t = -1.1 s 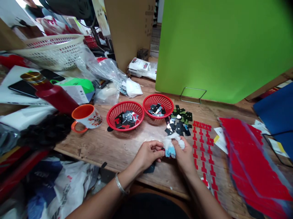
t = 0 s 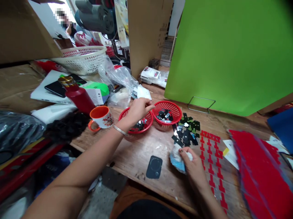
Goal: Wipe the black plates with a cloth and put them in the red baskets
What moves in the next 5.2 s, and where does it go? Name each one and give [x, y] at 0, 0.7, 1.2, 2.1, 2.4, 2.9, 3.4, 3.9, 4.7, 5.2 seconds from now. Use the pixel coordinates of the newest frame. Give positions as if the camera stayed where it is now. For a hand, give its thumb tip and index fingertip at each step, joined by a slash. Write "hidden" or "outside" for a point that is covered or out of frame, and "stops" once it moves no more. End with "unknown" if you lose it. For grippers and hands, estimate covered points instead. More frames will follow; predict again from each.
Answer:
white and blue cloth: [177, 158] [176, 158] [174, 143] [177, 164] [180, 157] [176, 159] [175, 157] [172, 163] [181, 153] [182, 156]
small black plate with red tab: hidden hidden [165, 143] [168, 153] [164, 114] hidden hidden hidden hidden hidden
small black plate: hidden hidden hidden hidden hidden hidden [147, 122] [168, 144] [173, 158] [170, 142]
left hand: [154, 108]/[152, 109] [139, 119]/[139, 119] [166, 148]/[166, 143] [168, 153]/[168, 153] [162, 118]/[164, 115] [137, 119]/[136, 119] [145, 123]/[144, 123] [169, 148]/[167, 146] [175, 159]/[172, 158] [172, 142]/[170, 141]
right hand: [180, 150]/[181, 156] [179, 151]/[180, 155] [179, 146]/[175, 137] [173, 152]/[174, 158] [182, 146]/[180, 150] [178, 150]/[175, 151] [175, 150]/[175, 143] [173, 151]/[172, 152] [183, 145]/[180, 146] [181, 148]/[180, 151]

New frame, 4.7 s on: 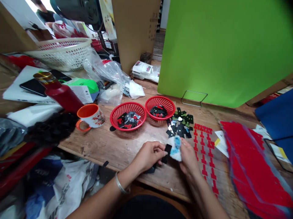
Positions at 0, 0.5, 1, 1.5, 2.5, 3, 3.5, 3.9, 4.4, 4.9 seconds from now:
white and blue cloth: [175, 148] [176, 150] [172, 153] [171, 154] [169, 152] [172, 150] [166, 151] [178, 149] [179, 150] [178, 152]
small black plate: [167, 153] [163, 138] hidden hidden hidden hidden hidden hidden hidden hidden
small black plate: hidden hidden hidden [131, 107] [162, 142] [155, 142] hidden hidden hidden hidden
left hand: [169, 153]/[166, 153] [165, 137]/[164, 137] [132, 114]/[129, 114] [133, 108]/[131, 107] [162, 142]/[157, 138] [162, 143]/[161, 137] [167, 162]/[165, 149] [157, 109]/[158, 100] [119, 121]/[123, 122] [117, 120]/[123, 121]
right hand: [176, 140]/[174, 140] [175, 142]/[174, 146] [173, 146]/[170, 145] [172, 146]/[169, 145] [168, 145]/[167, 144] [172, 142]/[169, 142] [164, 150]/[167, 155] [181, 142]/[179, 143] stops

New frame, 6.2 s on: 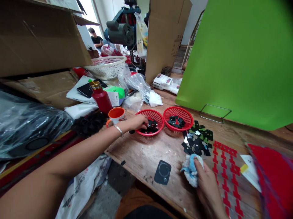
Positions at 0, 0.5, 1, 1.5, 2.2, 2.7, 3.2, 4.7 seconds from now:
white and blue cloth: [191, 168] [188, 159] [191, 161] [191, 159] [186, 169] [191, 168] [189, 170] [192, 162]
small black plate with red tab: hidden [168, 135] [181, 156] [173, 155] hidden hidden hidden hidden
left hand: [146, 128]/[147, 127] [167, 138]/[162, 139] [185, 160]/[182, 155] [180, 155]/[174, 149] [179, 174]/[177, 160] [173, 120]/[174, 113] [151, 128]/[151, 127] [184, 171]/[180, 159]
right hand: [194, 159]/[191, 156] [191, 154]/[190, 147] [190, 153]/[189, 155] [197, 153]/[191, 149] [185, 160]/[182, 164] [190, 158]/[187, 161] [186, 159]/[182, 160] [193, 152]/[193, 149]

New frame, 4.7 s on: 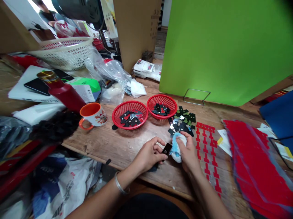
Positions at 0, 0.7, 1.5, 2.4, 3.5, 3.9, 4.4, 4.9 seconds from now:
white and blue cloth: [177, 147] [179, 155] [175, 156] [169, 147] [174, 155] [171, 158] [170, 156] [166, 155]
small black plate: [166, 151] [163, 106] hidden hidden hidden hidden hidden hidden
small black plate with red tab: hidden hidden hidden [164, 151] [160, 110] hidden hidden hidden
small black plate: hidden hidden hidden hidden hidden hidden [140, 119] [157, 138]
left hand: [169, 158]/[165, 147] [158, 111]/[159, 106] [135, 111]/[136, 110] [169, 152]/[167, 150] [157, 116]/[159, 113] [132, 121]/[138, 119] [139, 121]/[140, 120] [162, 145]/[161, 137]
right hand: [177, 138]/[177, 134] [184, 140]/[176, 150] [177, 142]/[171, 145] [169, 145]/[167, 136] [173, 145]/[173, 153] [168, 149]/[168, 156] [168, 148]/[165, 144] [164, 145]/[162, 147]

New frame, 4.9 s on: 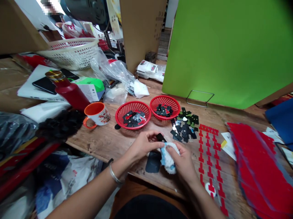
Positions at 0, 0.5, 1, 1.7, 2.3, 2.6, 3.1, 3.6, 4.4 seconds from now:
white and blue cloth: [169, 156] [171, 149] [180, 149] [180, 157] [177, 160] [178, 156] [175, 150] [175, 157] [176, 159]
small black plate: [161, 139] [166, 146] [171, 153] [166, 105] hidden hidden hidden hidden hidden
small black plate: hidden hidden hidden hidden hidden [136, 111] [169, 146] [168, 148] hidden
left hand: [166, 146]/[164, 138] [173, 152]/[171, 150] [172, 160]/[168, 148] [161, 108]/[162, 103] [132, 119]/[132, 118] [136, 116]/[136, 113] [172, 152]/[171, 151] [169, 153]/[168, 150] unknown
right hand: [167, 146]/[165, 148] [172, 148]/[172, 136] [180, 139]/[181, 135] [183, 144]/[181, 152] [177, 146]/[175, 154] [183, 143]/[177, 148] [172, 143]/[170, 140] [172, 147]/[170, 149] [176, 146]/[173, 152]

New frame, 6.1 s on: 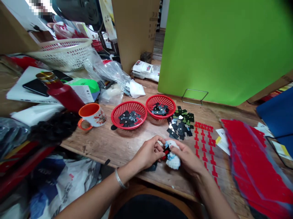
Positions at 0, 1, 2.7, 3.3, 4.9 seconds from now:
white and blue cloth: [172, 155] [173, 160] [172, 156] [173, 146] [170, 158]
small black plate: hidden hidden [137, 112] [166, 146] hidden
left hand: [167, 156]/[165, 146] [128, 113]/[131, 113] [137, 117]/[138, 115] [167, 153]/[167, 150] unknown
right hand: [171, 144]/[167, 142] [169, 148]/[168, 153] [175, 143]/[169, 144] [174, 137]/[173, 139] [168, 149]/[168, 154]

